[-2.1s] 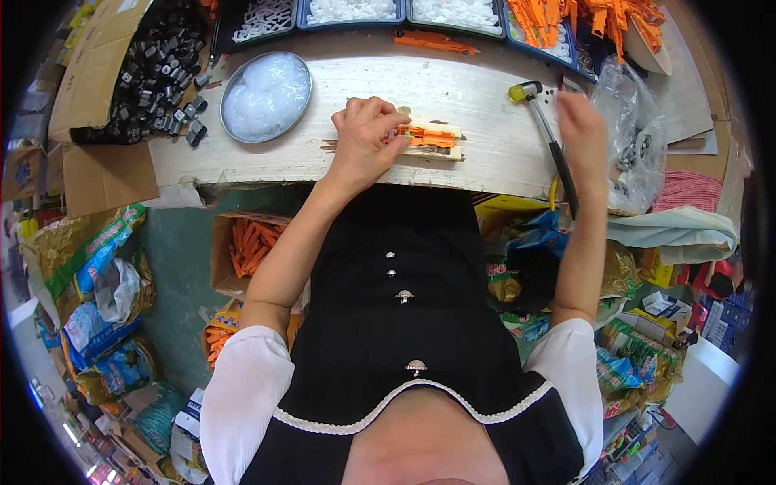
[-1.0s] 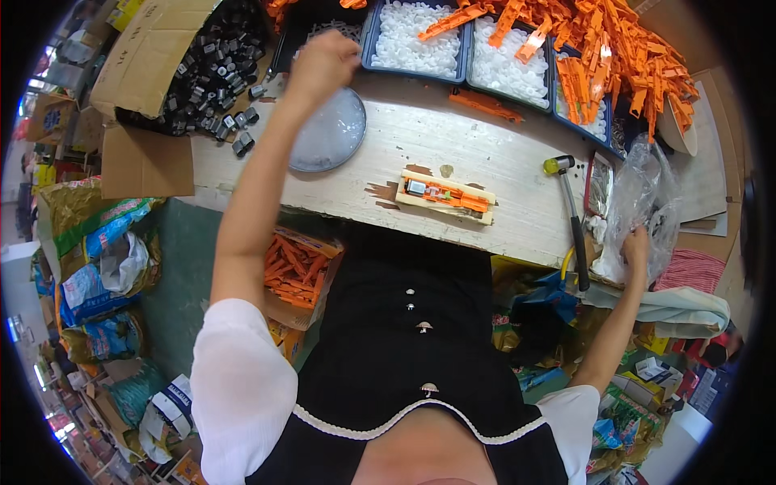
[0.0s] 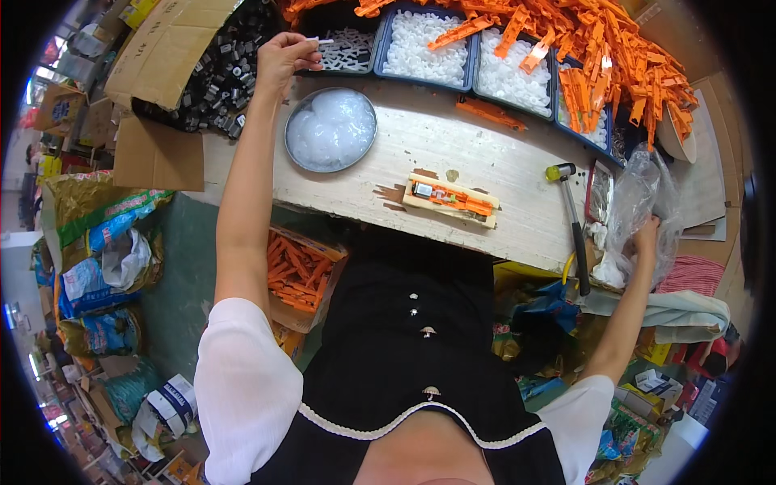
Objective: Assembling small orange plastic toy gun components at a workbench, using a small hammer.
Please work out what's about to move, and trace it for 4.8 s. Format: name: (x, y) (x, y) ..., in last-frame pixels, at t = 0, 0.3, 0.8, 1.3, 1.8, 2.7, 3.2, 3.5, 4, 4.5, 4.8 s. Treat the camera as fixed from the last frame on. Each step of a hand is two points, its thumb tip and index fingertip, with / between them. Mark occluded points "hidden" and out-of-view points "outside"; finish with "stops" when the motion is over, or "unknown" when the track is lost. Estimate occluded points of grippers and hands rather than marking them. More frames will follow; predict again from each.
white plastic link rod: (321, 42) (312, 116) (335, 133) (360, 153) (428, 194) (435, 201) (449, 188) (449, 193) (451, 193) (453, 199) (458, 198)
gray spring plunger: hidden hidden hidden (643, 226) (470, 203) (452, 208) (485, 202) (482, 204) (477, 202) stops
left hand: (317, 39)/(314, 38) (308, 119)/(308, 113) (338, 156)/(340, 153) (350, 153)/(353, 148) (421, 182)/(424, 176) (430, 187)/(430, 185) (443, 189)/(444, 181) (446, 201)/(449, 187) (447, 202)/(450, 186) (446, 203)/(447, 199) (448, 203)/(448, 199)
right hand: (641, 221)/(643, 215) (638, 217)/(642, 213) (644, 212)/(647, 215) (641, 225)/(642, 215) (469, 213)/(469, 195) (455, 218)/(457, 206) (495, 212)/(497, 203) (495, 211)/(495, 207) (486, 210)/(488, 206) (485, 208)/(486, 206) (487, 202)/(496, 205)

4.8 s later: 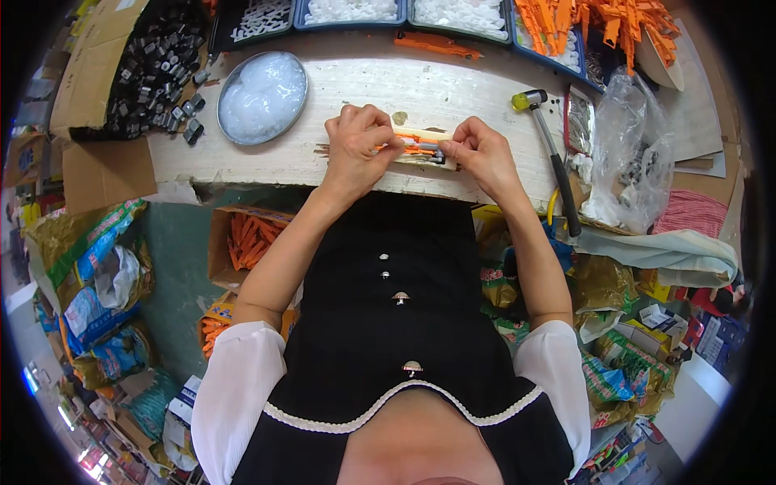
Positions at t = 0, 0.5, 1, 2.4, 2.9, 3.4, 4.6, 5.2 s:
small yellow-faced hammer: (555, 156) (555, 156) (555, 156) (555, 156) (531, 163) (485, 186) (473, 164) (441, 149)
orange toy gun cover half: hidden hidden (536, 10) (408, 143) (412, 143) (410, 141) (406, 143) (392, 141)
left hand: (398, 151)/(396, 147) (394, 153)/(393, 151) (392, 157)/(392, 153) (367, 150)/(394, 137) (357, 146)/(409, 146) (359, 142)/(408, 145) (367, 147)/(385, 110) (415, 194)/(429, 176)
right hand: (445, 143)/(456, 145) (526, 33)/(534, 28) (533, 18)/(543, 21) (514, 131)/(525, 111) (522, 151)/(522, 136) (471, 171)/(472, 152) (443, 140)/(440, 131) (409, 128)/(410, 123)

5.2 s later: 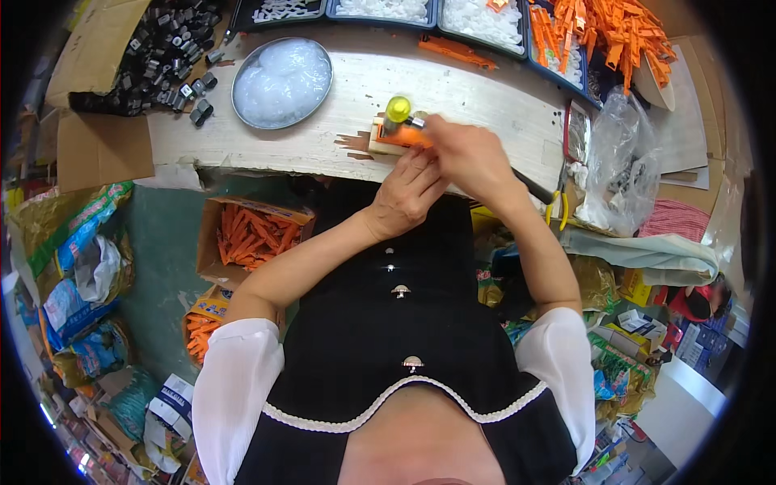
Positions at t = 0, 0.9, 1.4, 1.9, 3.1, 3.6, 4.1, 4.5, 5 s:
small yellow-faced hammer: (470, 147) (543, 156) hidden hidden (545, 165) stops
orange toy gun body: (413, 141) (449, 129) (466, 65) (452, 62) stops
orange toy gun cover half: (413, 136) (453, 122) (466, 61) (452, 60) stops
orange toy gun body: hidden outside outside outside (425, 141) stops
small black and gray block: hidden (202, 112) (202, 112) (202, 113) (199, 108) (370, 115) (390, 130) stops
left hand: (431, 189)/(445, 173) (423, 123)/(445, 117) (450, 64)/(452, 57) (211, 111)/(199, 102) (210, 126)/(205, 114) (363, 126)/(364, 108) (382, 140)/(386, 125) (379, 130)/(374, 127) (384, 78)/(373, 66)
right hand: (436, 125)/(435, 120) (534, 124)/(542, 110) outside outside (379, 159)/(387, 116) (376, 163)/(386, 115) (419, 133)/(421, 118) (417, 132)/(418, 121) (571, 114)/(570, 104)

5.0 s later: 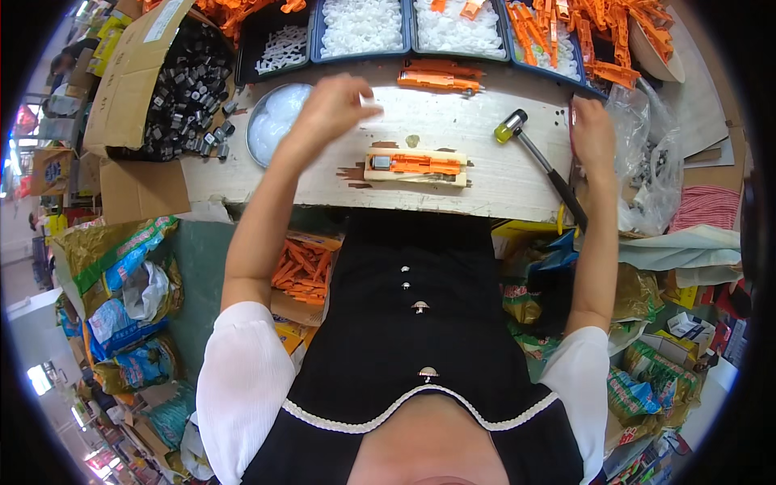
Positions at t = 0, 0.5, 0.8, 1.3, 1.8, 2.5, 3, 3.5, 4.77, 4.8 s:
small white plastic piece: hidden hidden (348, 14) (383, 86) (410, 162) (397, 151) (395, 161) hidden hidden hidden
left hand: (375, 109)/(365, 99) (359, 28)/(350, 22) (349, 15)/(351, 15) (377, 88)/(389, 77) (412, 169)/(413, 141) (396, 159)/(400, 145) (389, 153)/(392, 144) (401, 162)/(392, 152) (441, 27)/(443, 21) (440, 31)/(442, 26)
right hand: (574, 110)/(572, 99) (593, 128)/(591, 124) (591, 123)/(590, 121) (537, 115)/(534, 108) (418, 151)/(416, 147) (405, 154)/(407, 148) (407, 159)/(408, 155) (418, 153)/(416, 149) (589, 125)/(587, 120) (590, 124)/(588, 119)

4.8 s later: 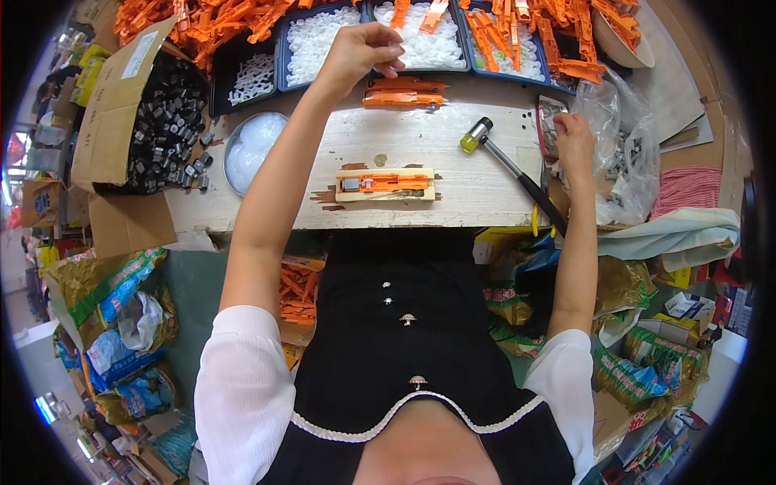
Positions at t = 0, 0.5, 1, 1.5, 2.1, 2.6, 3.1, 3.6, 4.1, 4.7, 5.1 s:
small white plastic catch: (400, 48) (380, 170) (370, 191) (369, 173) hidden hidden hidden hidden hidden hidden hidden
small green plastic piece: hidden hidden hidden hidden hidden hidden hidden (441, 136) (408, 163) (381, 165) (382, 173)
tiny metal spring: hidden (398, 165) (371, 185) hidden hidden hidden hidden hidden hidden hidden hidden
tiny metal pin: hidden hidden hidden hidden hidden hidden hidden (463, 131) (412, 150) (388, 157) hidden
left hand: (399, 49)/(401, 43) (370, 170)/(376, 162) (367, 197)/(366, 189) (363, 181)/(367, 172) (379, 188)/(375, 177) (473, 69)/(472, 65) (483, 58)/(484, 50) (438, 140)/(448, 129) (397, 164)/(412, 154) (373, 169)/(390, 160) (363, 171)/(367, 153)
right hand: (559, 123)/(557, 118) (410, 159)/(405, 156) (378, 182)/(375, 181) (382, 177)/(379, 170) (412, 178)/(410, 169) (551, 120)/(553, 116) (556, 121)/(554, 116) (474, 126)/(472, 123) (417, 147)/(416, 145) (400, 168)/(398, 159) (399, 178)/(396, 171)

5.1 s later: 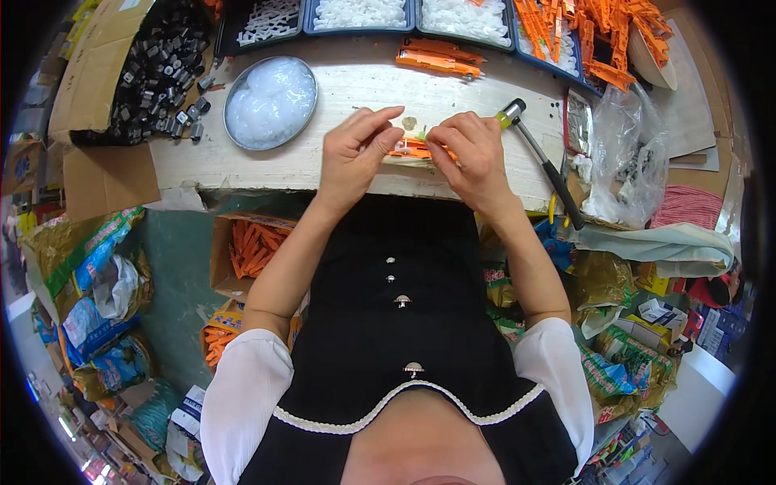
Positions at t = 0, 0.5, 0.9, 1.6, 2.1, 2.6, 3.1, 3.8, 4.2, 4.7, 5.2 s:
white plastic link rod: hidden hidden hidden hidden hidden hidden hidden (263, 109) (276, 118) (291, 130) (393, 143)
gray spring plunger: hidden hidden hidden hidden hidden hidden hidden hidden hidden (567, 138) (422, 145)
left hand: (399, 132)/(403, 114) (404, 153)/(403, 147) (405, 153)/(412, 137) (403, 154)/(409, 144) (407, 154)/(411, 146) (374, 103)/(378, 83) (282, 38)/(279, 28) (263, 121)/(264, 108) (275, 135)/(277, 130) (286, 136)/(287, 125) (379, 145)/(381, 134)
right hand: (434, 145)/(435, 137) (426, 152)/(426, 146) (423, 153)/(422, 148) (453, 142)/(444, 136) (626, 153)/(626, 147) (615, 166)/(614, 157) (615, 164)/(611, 160) (618, 174)/(619, 172) (630, 166)/(637, 162) (560, 144)/(562, 126) (428, 156)/(425, 137)

